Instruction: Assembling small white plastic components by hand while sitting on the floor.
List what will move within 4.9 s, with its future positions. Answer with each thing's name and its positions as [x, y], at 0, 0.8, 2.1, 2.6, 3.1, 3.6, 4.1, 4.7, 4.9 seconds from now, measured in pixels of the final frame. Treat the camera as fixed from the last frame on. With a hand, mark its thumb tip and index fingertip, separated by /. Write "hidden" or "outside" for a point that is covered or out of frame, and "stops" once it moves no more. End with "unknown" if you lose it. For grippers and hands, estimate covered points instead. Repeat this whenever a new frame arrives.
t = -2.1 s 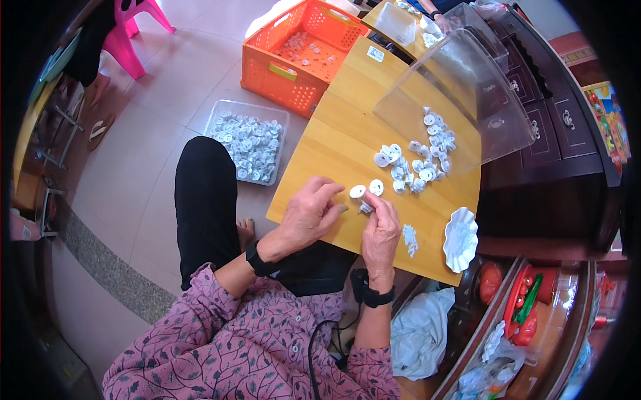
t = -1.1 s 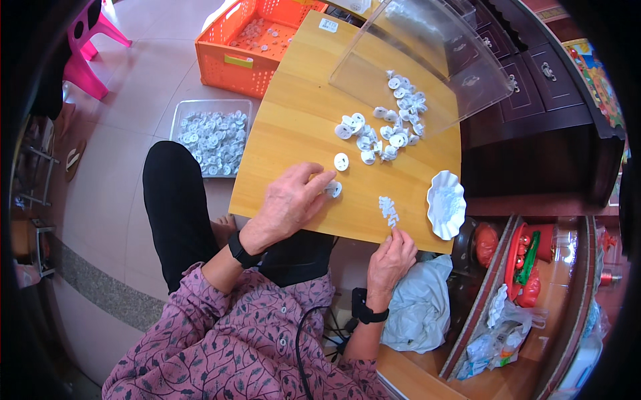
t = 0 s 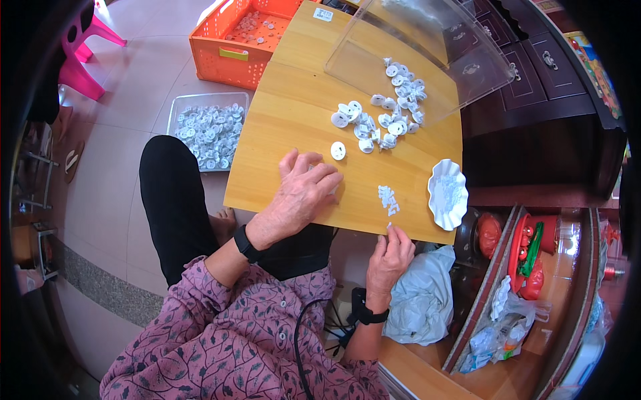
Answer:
white round plastic component: hidden [337, 205] [335, 216] [335, 217] [335, 223] [332, 222] [328, 221] stops
tiny white plastic pin: [390, 225] [373, 227] [345, 220] [342, 221] hidden hidden hidden hidden hidden
left hand: [328, 198]/[339, 177] [334, 219]/[343, 194] [336, 232]/[341, 203] [334, 236]/[340, 207] [335, 242]/[344, 213] [332, 242]/[344, 213] [330, 238]/[339, 212] stops
right hand: [384, 239]/[391, 229] [377, 231]/[377, 230] [349, 224]/[350, 222] [344, 223]/[348, 222] [346, 226]/[349, 226] [342, 227]/[346, 228] [338, 226]/[343, 225] stops

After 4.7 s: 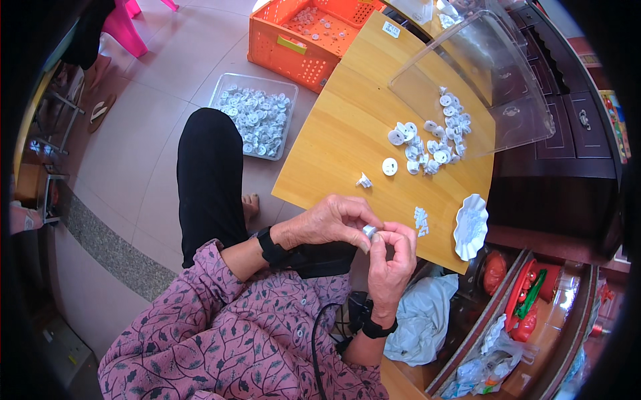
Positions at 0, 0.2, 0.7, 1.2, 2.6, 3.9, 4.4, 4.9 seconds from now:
left hand: [368, 249]/[379, 228] [368, 247]/[378, 227] [368, 246]/[377, 227] [366, 246]/[375, 227] [362, 189]/[364, 172] [360, 194]/[367, 182] stops
right hand: [377, 238]/[382, 236] [377, 234]/[380, 234] [378, 234]/[380, 235] [378, 233]/[379, 233] [415, 248]/[420, 242] [407, 254]/[417, 241] [408, 256]/[413, 250] [416, 249]/[417, 250]

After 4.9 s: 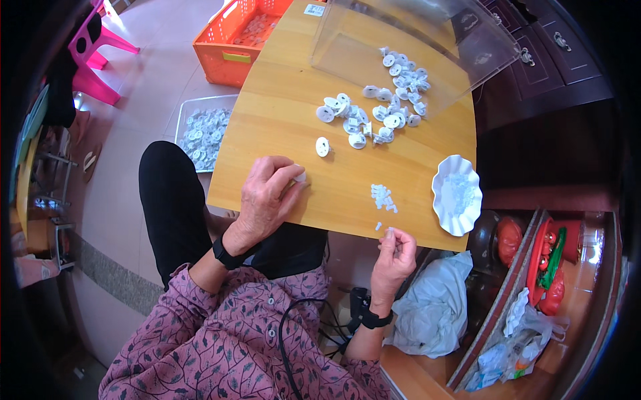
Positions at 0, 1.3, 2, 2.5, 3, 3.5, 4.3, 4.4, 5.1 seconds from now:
white round plastic component: [301, 177] [296, 170] [295, 170] [295, 170] [295, 170] [298, 173] [301, 200] [300, 200] [304, 205]
tiny white plastic pin: [390, 230] [377, 218] [340, 213] [304, 209] [321, 202] [323, 206] [312, 211] [312, 211] hidden
left hand: [299, 185]/[299, 171] [295, 186]/[299, 168] [307, 216]/[304, 211] [295, 199]/[300, 206] [293, 181]/[287, 174] [303, 185]/[295, 160] [298, 214]/[309, 186] [298, 214]/[308, 186] [299, 220]/[312, 196]
right hand: [390, 233]/[391, 233] [380, 222]/[387, 217] [319, 219]/[333, 209] [306, 213]/[309, 208] [326, 207]/[325, 209] [325, 210]/[327, 210] [318, 214]/[330, 208] [317, 215]/[330, 209] [316, 214]/[326, 212]

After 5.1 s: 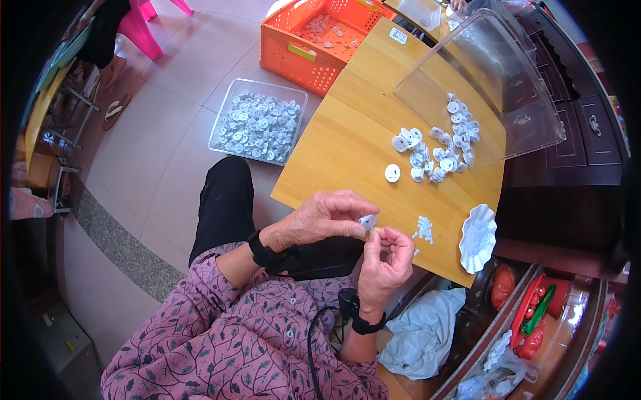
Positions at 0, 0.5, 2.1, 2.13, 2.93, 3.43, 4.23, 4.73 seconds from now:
white round plastic component: [368, 221] [365, 223] [290, 121] [283, 115] hidden hidden hidden hidden
white round plastic component: [393, 173] [393, 173] [393, 173] [393, 173] hidden hidden [363, 210] [367, 214]
tiny white plastic pin: [406, 248] [406, 248] [406, 248] [406, 248] [406, 248] [405, 247] [393, 248] [377, 229]
left hand: [360, 234]/[374, 214] [360, 237]/[375, 216] [299, 131]/[301, 121] [289, 121]/[290, 113] [389, 184]/[402, 168] [380, 190]/[381, 185] [365, 202]/[368, 203] [361, 213]/[376, 202]
right hand: [374, 232]/[384, 232] [370, 230]/[379, 229] [371, 227]/[372, 230] [371, 227]/[372, 229] [381, 241]/[384, 241] [403, 260]/[410, 250] [394, 251]/[394, 249] [379, 234]/[382, 226]

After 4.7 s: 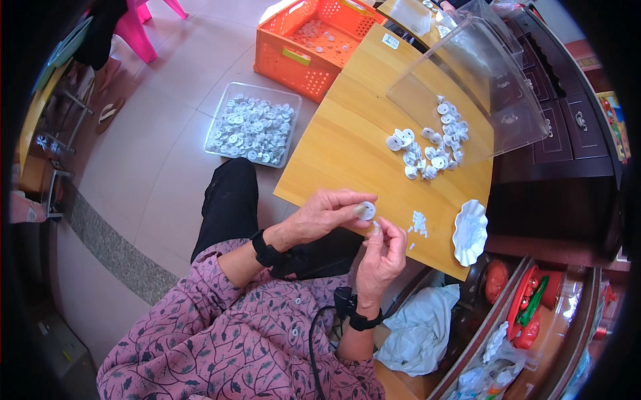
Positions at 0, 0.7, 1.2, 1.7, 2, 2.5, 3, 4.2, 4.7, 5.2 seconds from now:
white round plastic component: [366, 210] [367, 219] [366, 219] [365, 222] [363, 225] [362, 220] [361, 223] [276, 114] hidden hidden
left hand: [361, 209]/[374, 199] [359, 224]/[373, 208] [358, 230]/[370, 210] [359, 237]/[370, 216] [359, 241]/[371, 220] [357, 234]/[369, 213] [358, 236]/[369, 216] [280, 119]/[282, 110] [317, 154]/[317, 147] [359, 195]/[356, 186]
right hand: [378, 229]/[380, 221] [377, 229]/[389, 220] [372, 231]/[384, 220] [369, 232]/[382, 221] [366, 234]/[380, 222] [368, 233]/[372, 234] [365, 231]/[369, 234] [376, 240]/[377, 241] [411, 243]/[415, 238] [405, 260]/[415, 247]

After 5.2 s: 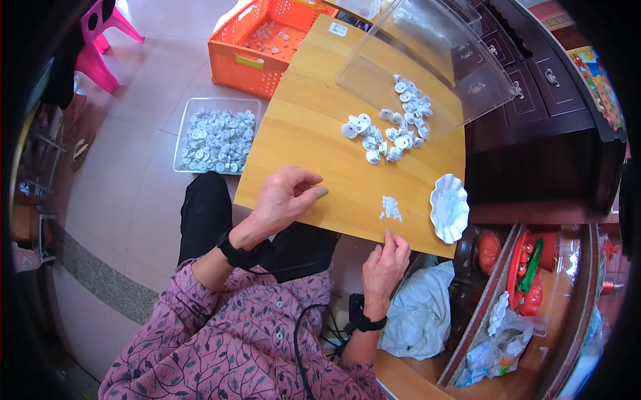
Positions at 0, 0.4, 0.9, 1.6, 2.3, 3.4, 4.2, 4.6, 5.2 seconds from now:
white round plastic component: [350, 130] [351, 131] [343, 154] [332, 189] [326, 190] [325, 192] [326, 204] stops
tiny white plastic pin: [388, 231] [380, 232] [369, 234] [354, 223] hidden [337, 205] [337, 210] [330, 215] [327, 220]
left hand: [321, 190]/[317, 182] [347, 155]/[349, 136] [347, 161]/[350, 158] [326, 193]/[334, 184] [336, 222]/[331, 215] [317, 192]/[319, 182] [323, 209]/[332, 188] [319, 211]/[334, 195] [315, 211]/[331, 196]
right hand: [384, 247]/[391, 233] [381, 245]/[385, 240] [370, 235]/[371, 235] [360, 223]/[358, 223] [334, 226]/[364, 203] [343, 208]/[341, 208] [345, 215]/[344, 211] [339, 217]/[338, 217] [335, 219]/[339, 221]

